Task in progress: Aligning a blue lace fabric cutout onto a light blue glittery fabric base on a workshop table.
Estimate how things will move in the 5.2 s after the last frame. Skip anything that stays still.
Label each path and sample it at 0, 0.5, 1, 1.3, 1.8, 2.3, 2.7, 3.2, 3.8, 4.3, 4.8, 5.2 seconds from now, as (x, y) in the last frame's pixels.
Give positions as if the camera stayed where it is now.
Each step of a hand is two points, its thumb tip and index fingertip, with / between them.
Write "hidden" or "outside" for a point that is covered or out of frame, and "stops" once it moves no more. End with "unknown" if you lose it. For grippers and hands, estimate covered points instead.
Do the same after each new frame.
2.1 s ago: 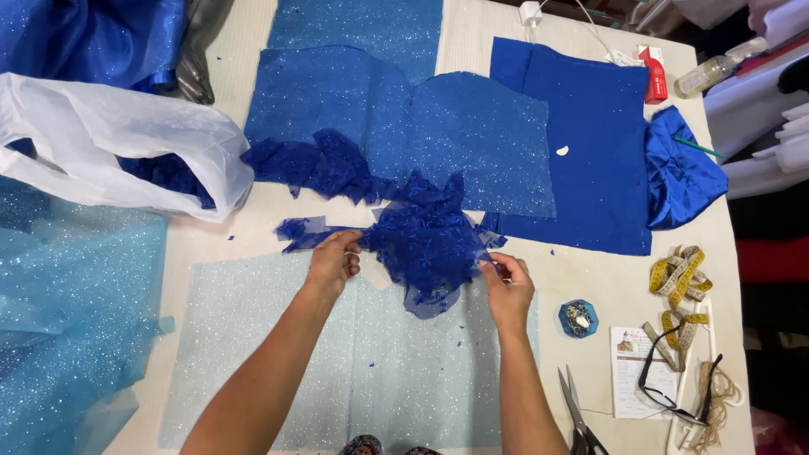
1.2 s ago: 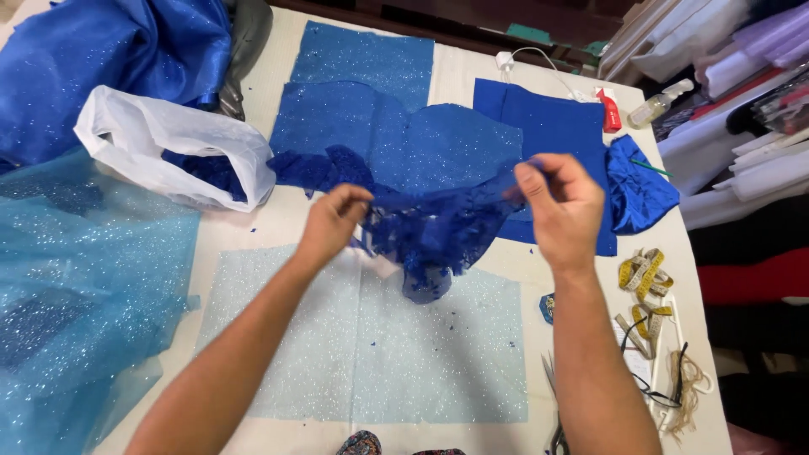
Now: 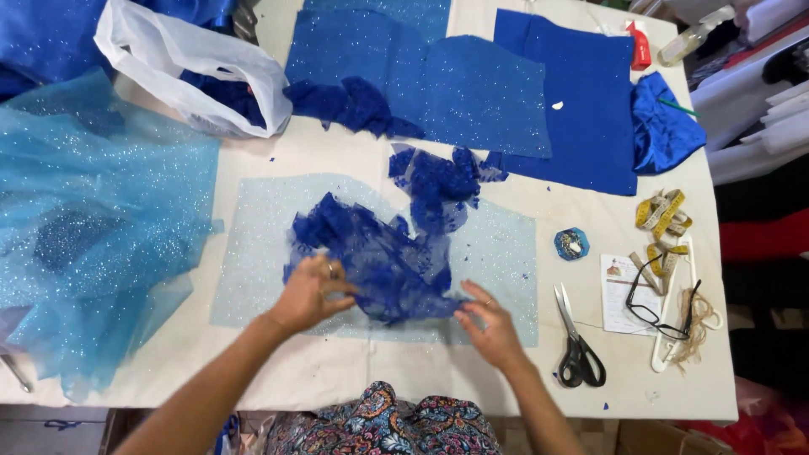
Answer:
ragged blue floral lace cutout: (377, 263) (380, 271) (383, 278) (393, 270) (368, 270) (370, 285) stops
tapered blue floral lace scrap: (440, 183) (440, 183) (440, 183) (443, 174) (492, 146) (492, 172) (430, 196) (433, 191) (412, 184) (372, 171) (424, 121) (467, 80)
left hand: (358, 301)/(359, 290) (353, 360)/(347, 332) (363, 229)/(355, 219) (427, 192)/(415, 185) (367, 176)/(370, 169) (474, 199)/(474, 125) (427, 170)/(435, 190) (437, 185)/(446, 168) (429, 134)/(390, 170) (355, 75)/(347, 103) (346, 43)/(349, 51) outside
right hand: (457, 313)/(455, 311) (437, 327)/(442, 326) (444, 271)/(454, 264) (465, 193)/(472, 183) (532, 126)/(533, 122) (523, 106)/(525, 105) (427, 231)/(448, 189) (455, 202)/(452, 194) (443, 215)/(450, 184) (480, 220)/(468, 200) (566, 131)/(575, 100) (630, 43)/(633, 31)

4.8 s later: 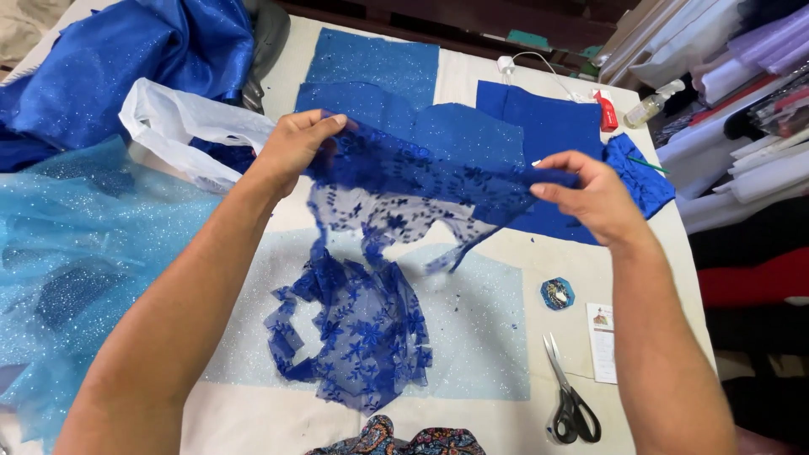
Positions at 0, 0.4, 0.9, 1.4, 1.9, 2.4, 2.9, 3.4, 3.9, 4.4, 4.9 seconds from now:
tapered blue floral lace scrap: (411, 183) (447, 149) (521, 75) (457, 180) (456, 181) (454, 180) (456, 184) (454, 182) (446, 186) (446, 190) (442, 193)
left hand: (342, 121)/(345, 127) (375, 87)/(385, 85) (456, 37)/(461, 24) (422, 232)/(425, 227) (416, 232)/(428, 231) (397, 206)/(399, 197) (390, 187)/(377, 184) (392, 176)/(386, 180) (385, 188)/(375, 190) (377, 215)/(372, 211) (359, 223)/(358, 213)
right hand: (533, 193)/(539, 167) (582, 122)/(583, 112) (641, 71)/(648, 55) (519, 240)/(512, 234) (515, 259)/(509, 244) (501, 247)/(504, 244) (418, 239)/(420, 228) (425, 227)/(424, 219) (497, 250)/(508, 244) (524, 246)/(525, 246) (519, 275)/(528, 270)

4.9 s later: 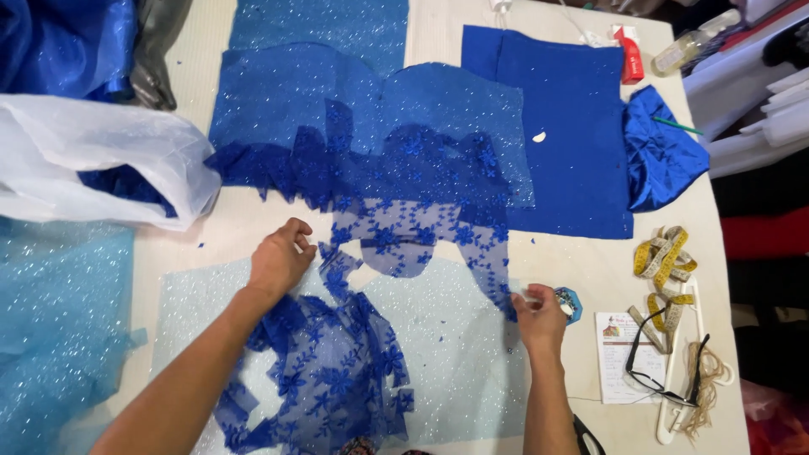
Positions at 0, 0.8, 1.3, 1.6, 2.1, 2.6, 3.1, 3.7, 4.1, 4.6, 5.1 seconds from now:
ragged blue floral lace cutout: (322, 369) (308, 397) (310, 403) (312, 400) (316, 384) (315, 382) (311, 378) (314, 390) (297, 427) (335, 342) (334, 327)
tapered blue floral lace scrap: (420, 196) (409, 209) (409, 209) (409, 209) (412, 194) (410, 195) (428, 169) (436, 169) stops
left hand: (312, 253)/(310, 238) (253, 337)/(247, 334) (252, 344)/(241, 335) (240, 347)/(234, 336) (272, 326)/(270, 306) (295, 332)/(288, 328) (301, 326)/(304, 321) (297, 345)/(306, 341) (283, 408)/(299, 395) (319, 276)/(329, 270) (314, 273)/(314, 258)
right hand: (516, 299)/(528, 290) (393, 325)/(390, 314) (437, 340)/(431, 317) (427, 356)/(418, 333) (391, 248)/(393, 247) (396, 253)/(401, 227) (457, 160)/(481, 147) (412, 330)/(420, 324) (428, 404)/(434, 403) (455, 235)/(465, 231) (446, 247)/(456, 236)

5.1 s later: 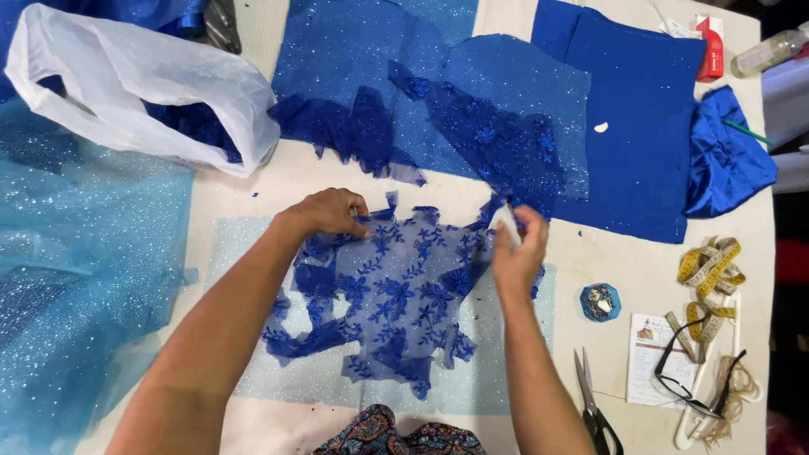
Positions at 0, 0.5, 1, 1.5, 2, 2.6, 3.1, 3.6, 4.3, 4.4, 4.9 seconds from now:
ragged blue floral lace cutout: (392, 288) (380, 293) (376, 286) (376, 289) (375, 287) (375, 286) (374, 284) (375, 284) stops
left hand: (366, 234)/(366, 220) (344, 234)/(350, 216) (334, 200)/(328, 204) (321, 236)/(309, 237) (238, 202)/(239, 186) (181, 176)/(172, 163) (334, 213)/(329, 208) (336, 203)/(332, 191) (327, 239)/(326, 227) (330, 238)/(326, 234) (330, 233)/(327, 227)
right hand: (502, 226)/(514, 215) (356, 269)/(360, 240) (345, 280)/(356, 236) stops

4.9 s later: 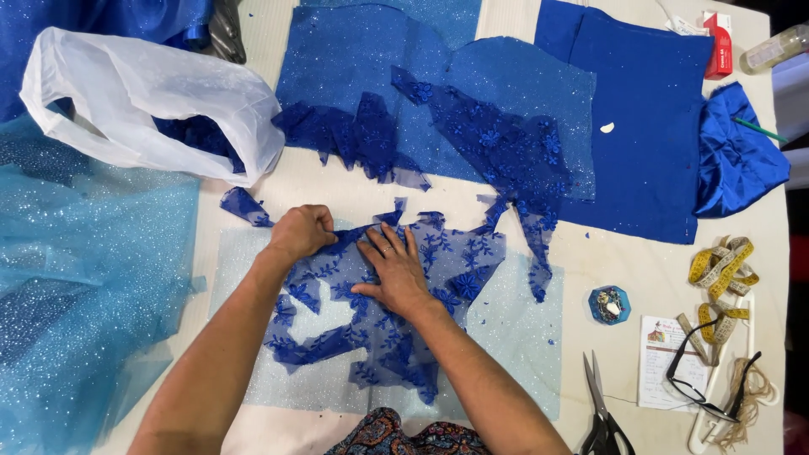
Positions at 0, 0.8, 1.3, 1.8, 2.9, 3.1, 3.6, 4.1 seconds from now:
ragged blue floral lace cutout: (379, 297) (381, 293) (393, 284) (392, 285) (381, 297) (377, 300) (377, 313) (380, 305)
left hand: (335, 240)/(332, 234) (325, 188)/(322, 164) (398, 327)/(394, 294) (375, 334)/(378, 302) (366, 391)/(359, 389) (371, 402)/(366, 399) (372, 379)/(361, 382) (380, 441)/(374, 431)
right hand: (349, 291)/(359, 243) (349, 293)/(359, 244) (455, 250)/(454, 243) (488, 265)/(490, 256) (418, 407)/(432, 395) (425, 396)/(431, 393) (434, 379)/(444, 378) (408, 427)/(418, 415)

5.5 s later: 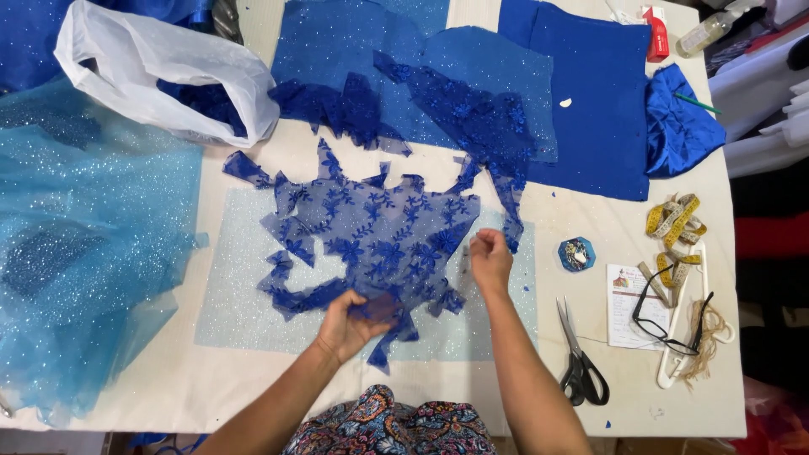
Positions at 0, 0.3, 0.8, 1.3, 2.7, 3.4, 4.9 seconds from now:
left hand: (365, 293)/(384, 290) (387, 298)/(369, 302) (372, 301)/(374, 297) (365, 313)/(365, 309) (287, 214)/(282, 214) (314, 213)/(291, 213) (315, 217)/(327, 198)
right hand: (472, 241)/(477, 235) (470, 209)/(484, 213) (466, 209)/(471, 208) (469, 214)/(472, 214) (458, 199)/(469, 189) (411, 226)/(422, 213) (411, 228)/(422, 214)

